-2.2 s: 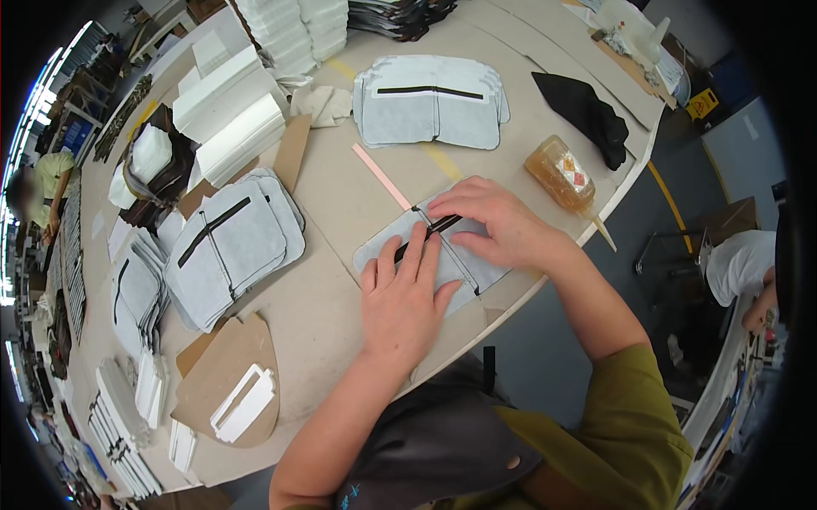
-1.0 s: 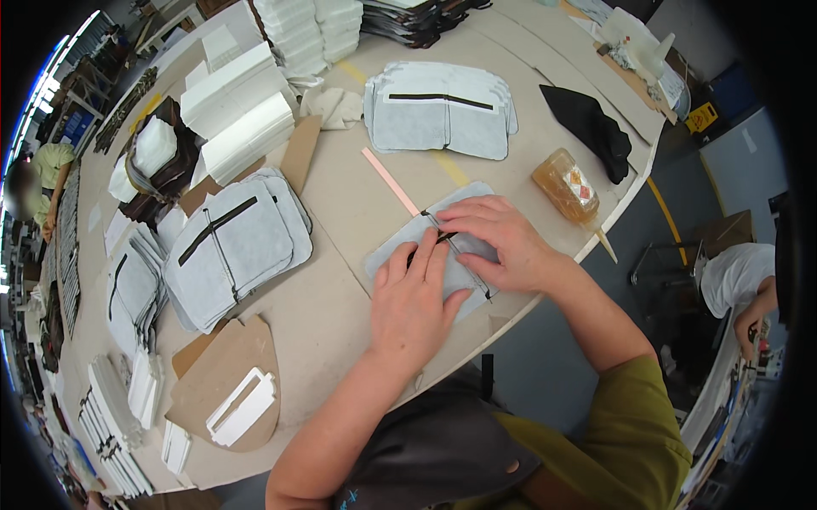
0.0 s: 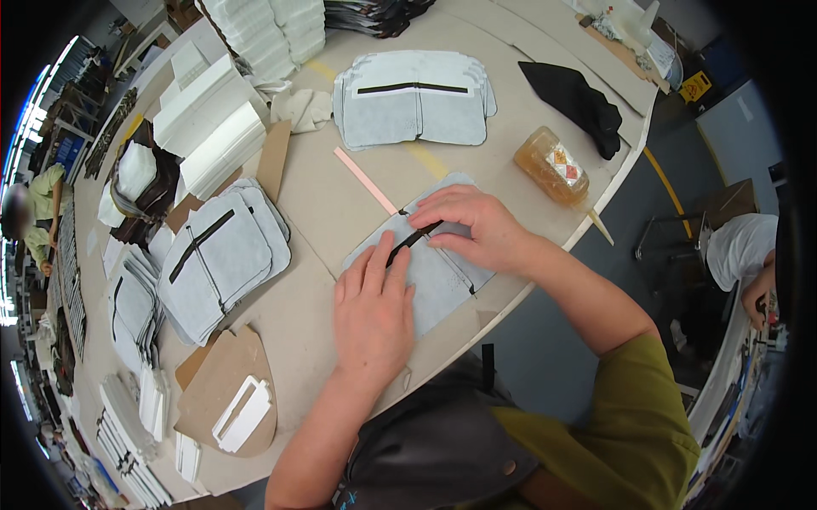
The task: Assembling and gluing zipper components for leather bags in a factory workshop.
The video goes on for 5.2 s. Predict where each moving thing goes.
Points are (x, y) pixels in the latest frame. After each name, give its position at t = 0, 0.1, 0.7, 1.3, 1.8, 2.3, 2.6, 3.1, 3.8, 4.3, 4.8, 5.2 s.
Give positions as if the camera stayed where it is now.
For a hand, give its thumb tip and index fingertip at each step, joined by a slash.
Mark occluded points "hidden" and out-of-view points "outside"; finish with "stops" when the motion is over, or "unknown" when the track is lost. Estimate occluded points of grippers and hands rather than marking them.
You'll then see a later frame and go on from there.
amber glue squeeze bottle: (554, 168) (554, 168) (554, 168) (554, 168) (554, 168) (535, 174) (530, 60) (129, 361) (134, 439) (140, 434) (135, 438) (142, 436)
left hand: (410, 293)/(400, 248) (418, 288)/(413, 242) (423, 288)/(413, 244) (418, 319)/(388, 266) (389, 327)/(363, 288) (382, 325)/(376, 328) (355, 385)/(347, 384) (259, 450)/(245, 443) (262, 447)/(238, 439) stops
right hand: (437, 244)/(417, 226) (435, 245)/(415, 224) (452, 268)/(426, 237) (455, 283)/(423, 237) (524, 190)/(522, 127) (535, 191)/(527, 148) (544, 62)/(486, 50) (130, 318)/(131, 291) (151, 428)/(140, 392) (157, 429)/(143, 390) (153, 435)/(139, 395) (160, 434)/(147, 397)

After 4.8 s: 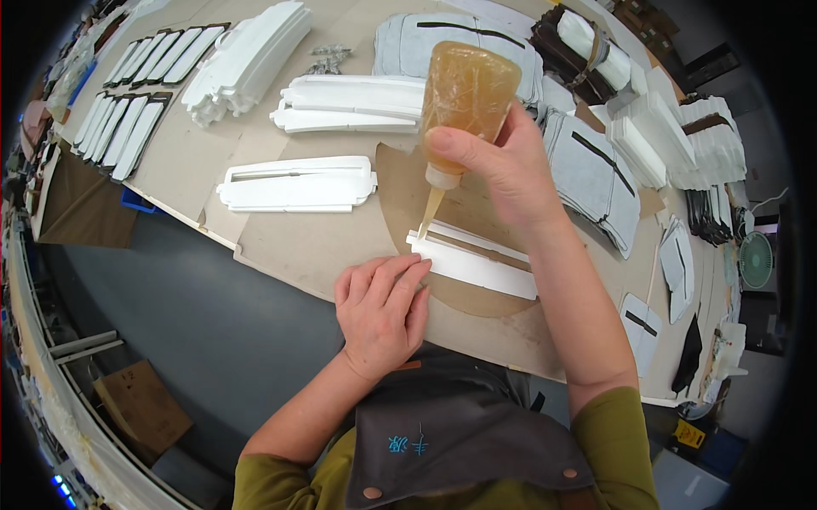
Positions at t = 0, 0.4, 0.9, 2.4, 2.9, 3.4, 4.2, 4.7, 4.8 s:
amber glue squeeze bottle: (466, 110) (451, 121) (469, 133) (545, 151) (521, 136) (525, 129) (609, 174) (634, 221) (633, 229)
right hand: (428, 136)/(446, 94) (418, 147)/(433, 105) (438, 157)/(444, 116) (497, 205)/(517, 105) (475, 184)/(499, 107) (472, 178)/(484, 132) (559, 201)/(566, 153) (601, 229)/(603, 197) (607, 237)/(606, 205)

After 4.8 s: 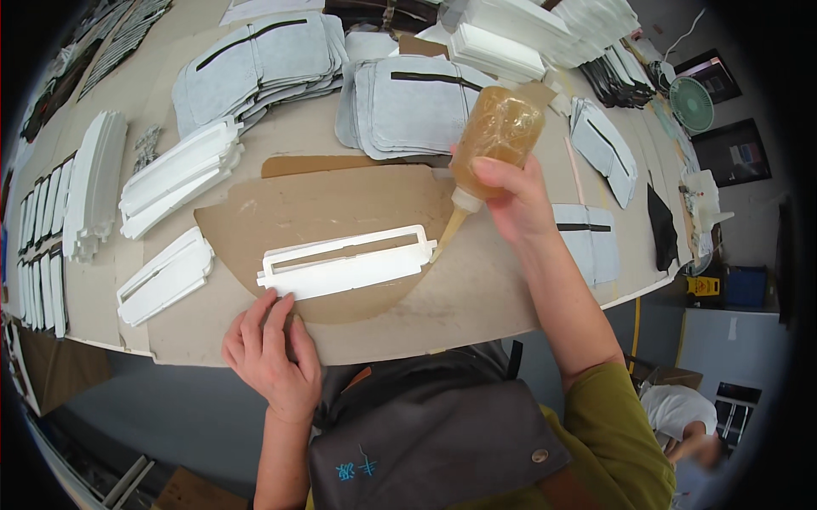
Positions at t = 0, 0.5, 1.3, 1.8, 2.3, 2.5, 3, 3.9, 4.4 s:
amber glue squeeze bottle: (494, 143) (454, 97) (251, 182) (314, 168) (412, 147) (620, 108) (645, 238) (646, 248) (646, 248)
white slotted zipper reinforcement strip: (347, 266) (347, 266) (347, 266) (347, 266) (347, 266) (347, 266) (358, 255) (359, 251) (362, 247)
left hand: (291, 324)/(282, 297) (272, 307)/(264, 277) (274, 303)/(272, 278) (273, 305)/(270, 280) (268, 307)/(259, 279) (266, 302)/(259, 277) (383, 283)/(384, 268) (372, 269)/(375, 262) (375, 259)/(369, 254)
right hand: (474, 166)/(467, 128) (523, 101)/(426, 62) (244, 250)/(248, 162) (304, 231)/(299, 149) (399, 207)/(390, 129) (658, 113)/(579, 71) (638, 250)/(649, 236) (422, 310)/(410, 279) (415, 303)/(404, 274)

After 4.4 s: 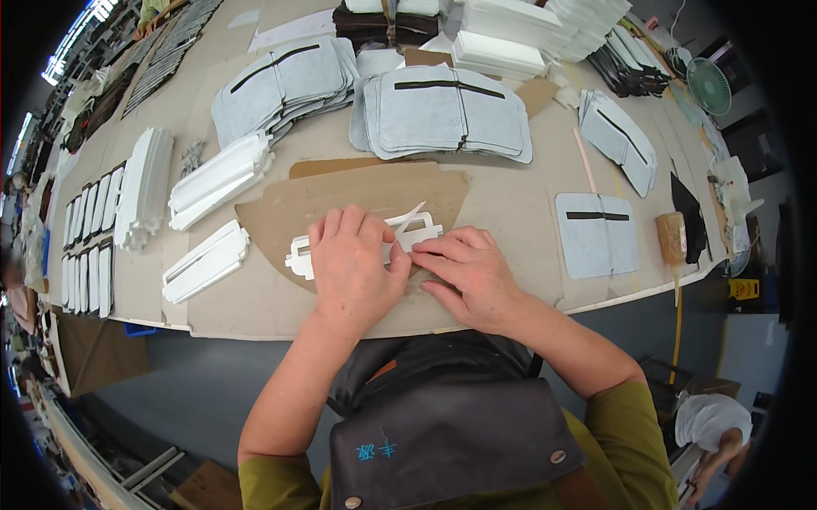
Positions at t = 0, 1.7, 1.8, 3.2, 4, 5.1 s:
white slotted zipper reinforcement strip: (380, 236) (628, 224) (623, 224) (584, 215) stops
left hand: (391, 245)/(385, 239) (592, 233)/(566, 187) (590, 233)/(564, 196) (546, 205)/(545, 204) (545, 201)/(544, 201) (538, 212)/(547, 203)
right hand: (429, 287)/(417, 258) (656, 223)/(659, 222) (655, 224)/(657, 221) (610, 214)/(616, 216) stops

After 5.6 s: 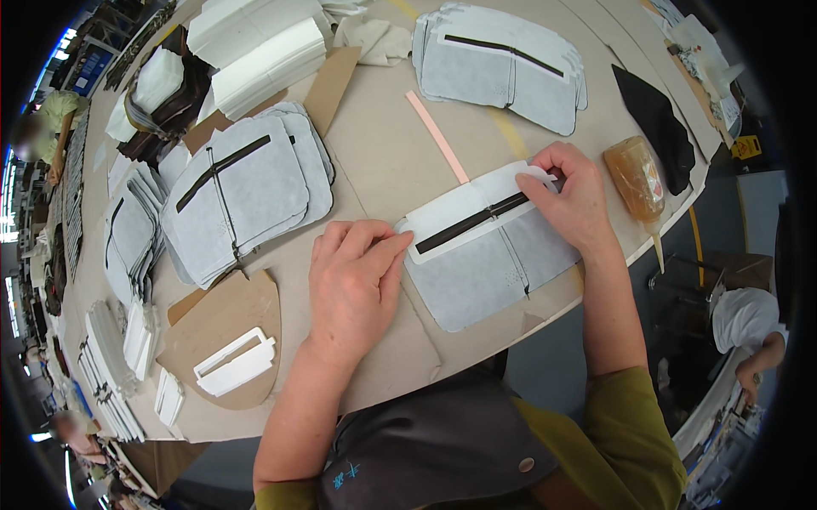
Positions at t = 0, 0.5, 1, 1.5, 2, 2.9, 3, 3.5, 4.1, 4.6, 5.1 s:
white slotted zipper reinforcement strip: (477, 204) (478, 199) (486, 193) (487, 192) (487, 190) (482, 189) (483, 190) (485, 190) (481, 199) stops
left hand: (391, 253)/(403, 239) (438, 233)/(459, 208) (472, 221)/(489, 198) (474, 218)/(490, 197) (473, 222)/(491, 200) (476, 223)/(504, 191) (477, 220)/(507, 191) (486, 221)/(508, 192) (427, 228)/(439, 204) (449, 277)/(461, 248) (435, 291)/(441, 263)
right hand: (523, 179)/(534, 175) (517, 181)/(530, 175) (541, 170)/(555, 146) (538, 173)/(541, 159) (536, 173)/(539, 161) (534, 174)/(532, 162) (535, 173)/(532, 161) (547, 168)/(554, 146) (545, 176)/(538, 154) (498, 228)/(499, 214) (494, 221)/(500, 211)

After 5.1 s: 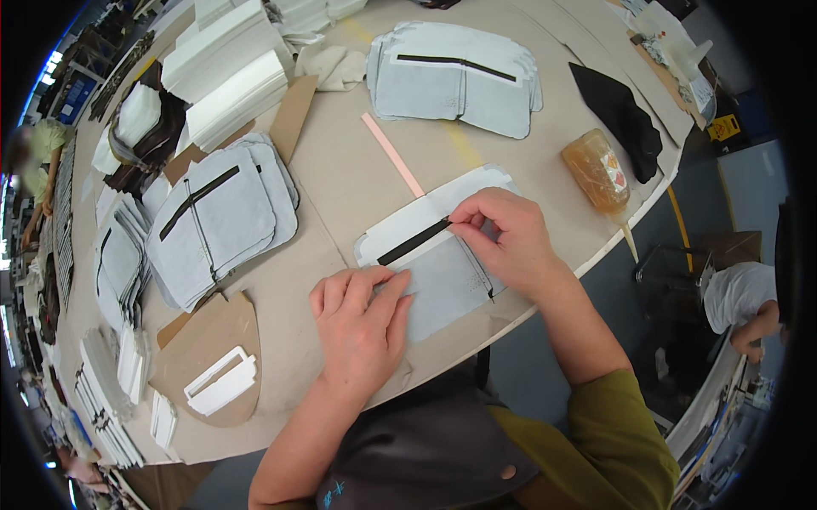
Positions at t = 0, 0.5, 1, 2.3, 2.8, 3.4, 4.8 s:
left hand: (403, 303)/(406, 275) (394, 310)/(390, 281) (395, 312)/(391, 281) (378, 275)/(378, 268) (377, 283)/(373, 273) (370, 291)/(374, 275) (467, 304)/(468, 243)
right hand: (456, 231)/(460, 220) (456, 236)/(462, 227) (457, 235)/(462, 226) (410, 264)/(402, 257) (417, 263)/(399, 239) (468, 244)/(461, 223) (511, 195)/(514, 184)

